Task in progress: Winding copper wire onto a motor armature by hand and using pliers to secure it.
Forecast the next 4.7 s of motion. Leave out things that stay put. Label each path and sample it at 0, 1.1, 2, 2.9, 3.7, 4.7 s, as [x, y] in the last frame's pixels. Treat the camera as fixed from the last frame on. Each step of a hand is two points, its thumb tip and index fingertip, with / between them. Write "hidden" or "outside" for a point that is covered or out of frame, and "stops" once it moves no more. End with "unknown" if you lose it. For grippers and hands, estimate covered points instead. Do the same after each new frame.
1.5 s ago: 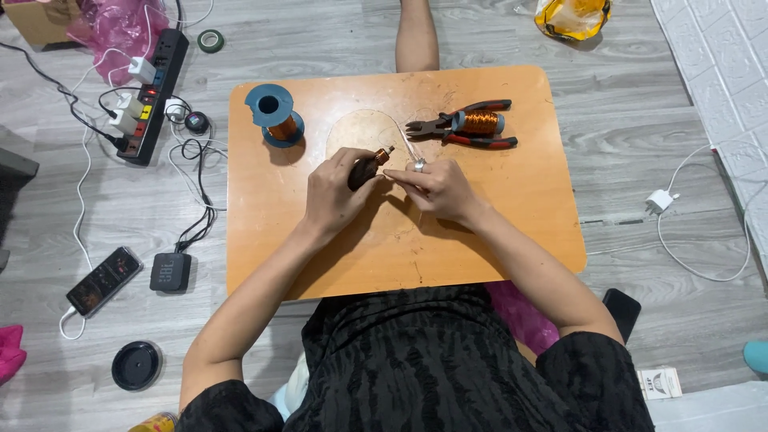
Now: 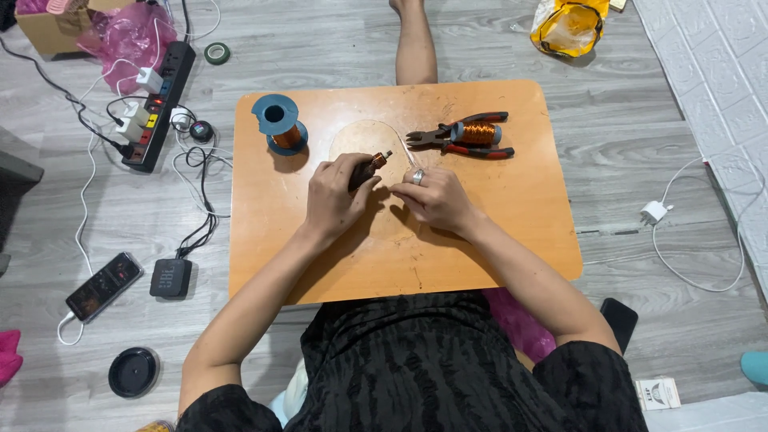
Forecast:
dark motor armature with copper winding: [366, 170] [371, 174] [377, 187] [385, 198] stops
left hand: [378, 177]/[371, 159] [388, 180]/[383, 157] [393, 196]/[388, 172] [398, 211]/[398, 188] [389, 190]/[384, 171] [397, 203]/[398, 184]
right hand: [396, 188]/[396, 191] [399, 185]/[393, 184] [405, 189]/[408, 192] [405, 180]/[408, 179] [411, 178]/[409, 183] [408, 171]/[406, 172]

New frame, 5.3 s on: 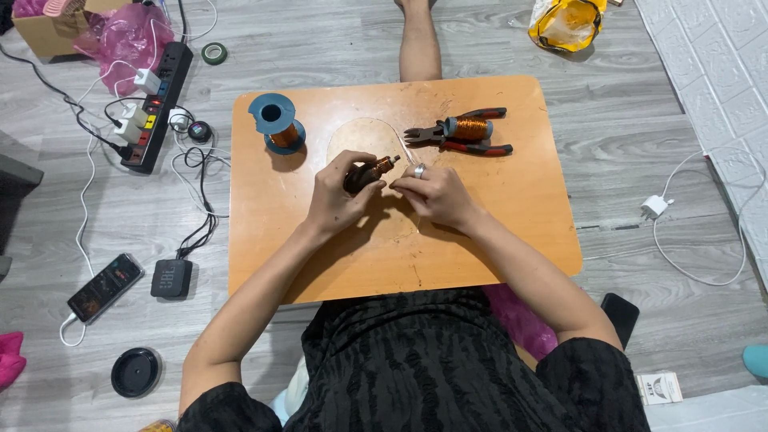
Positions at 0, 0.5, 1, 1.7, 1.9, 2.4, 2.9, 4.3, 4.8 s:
dark motor armature with copper winding: [368, 174] [378, 192] [379, 183] [373, 173] [384, 192] [372, 173] [366, 172] [43, 251] [281, 211]
small slim spool of copper wire: [469, 128] [469, 128] [469, 128] [469, 128] [469, 128] [469, 128] [536, 153] [517, 129] [531, 159]
left hand: [384, 183]/[378, 160] [384, 196]/[386, 181] [389, 193]/[382, 174] [385, 184]/[377, 162] [397, 203]/[391, 182] [384, 184]/[378, 164] [379, 175]/[381, 161] [11, 241]/[29, 242] [295, 214]/[293, 193]
right hand: [400, 186]/[397, 189] [400, 180]/[399, 182] [405, 181]/[407, 188] [400, 184]/[398, 185] [406, 172]/[402, 171] [396, 186]/[393, 188] [493, 162]/[526, 168] [515, 146]/[515, 111] [525, 175]/[521, 147]

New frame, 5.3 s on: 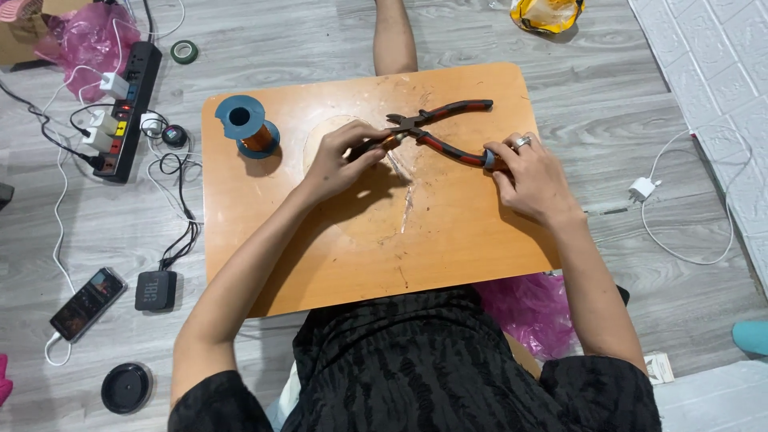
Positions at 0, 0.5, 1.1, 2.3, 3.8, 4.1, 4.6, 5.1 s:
dark motor armature with copper winding: [372, 146] [406, 144] [398, 140] [341, 143] [366, 179] [351, 160] [366, 179] [368, 191]
small slim spool of copper wire: [497, 158] [476, 157] [440, 135] [447, 135] stops
left hand: [384, 149]/[389, 132] [419, 152]/[425, 135] [410, 146]/[414, 129] [352, 149]/[350, 133] [367, 189]/[373, 161] [366, 166]/[356, 144] [371, 188]/[369, 170] [375, 202]/[376, 181]
right hand: [494, 176]/[490, 147] [475, 171]/[470, 141] [438, 157]/[439, 107] [361, 187]/[354, 184] [384, 169]/[378, 170] [382, 174]/[377, 174] [382, 177]/[376, 176] [390, 171]/[385, 175]

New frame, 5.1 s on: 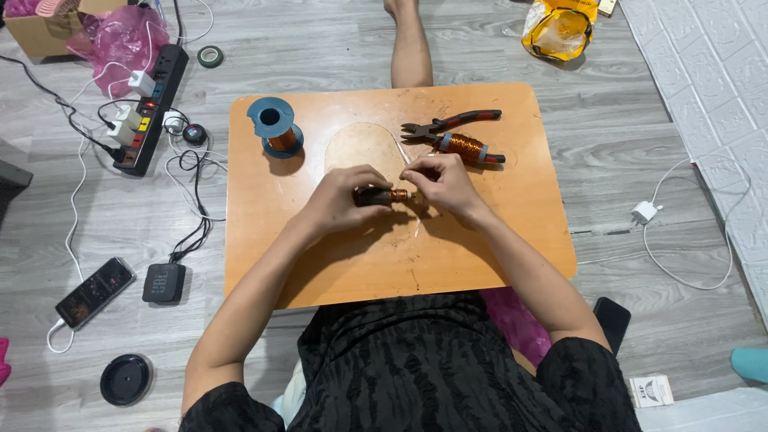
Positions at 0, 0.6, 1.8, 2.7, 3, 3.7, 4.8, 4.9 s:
dark motor armature with copper winding: [382, 197] [384, 194] [373, 179] [371, 174] [381, 201] [382, 190] [377, 190] [377, 198]
left hand: [388, 208]/[390, 187] [395, 205]/[395, 183] [378, 188]/[376, 170] [384, 186]/[377, 161] [385, 215]/[386, 193] [389, 201]/[390, 177] [380, 197]/[381, 181] [382, 206]/[383, 189]
right hand: [405, 179]/[400, 182] [402, 184]/[400, 185] [398, 194]/[395, 196] [399, 192]/[397, 196] [404, 182]/[402, 184] [401, 181]/[397, 180] [398, 185]/[397, 185] [393, 182]/[394, 183]

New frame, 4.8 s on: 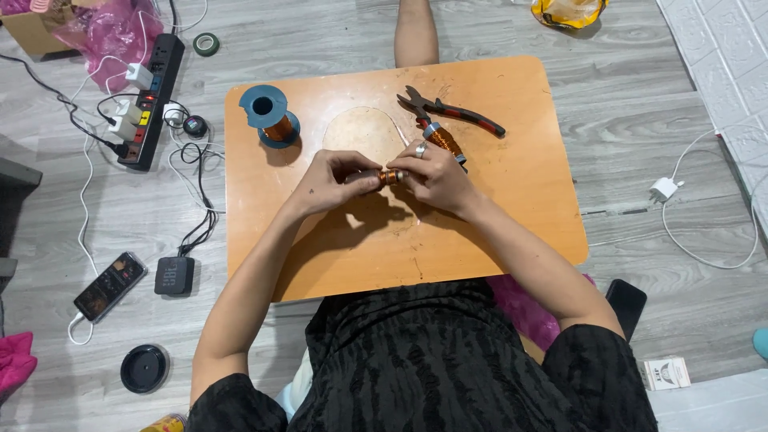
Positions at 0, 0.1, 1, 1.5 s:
dark motor armature with copper winding: [376, 178] [376, 186] [373, 162] [369, 156]
left hand: [379, 185]/[380, 169] [381, 194]/[382, 177] [381, 168]/[382, 150] [383, 165]/[375, 143]

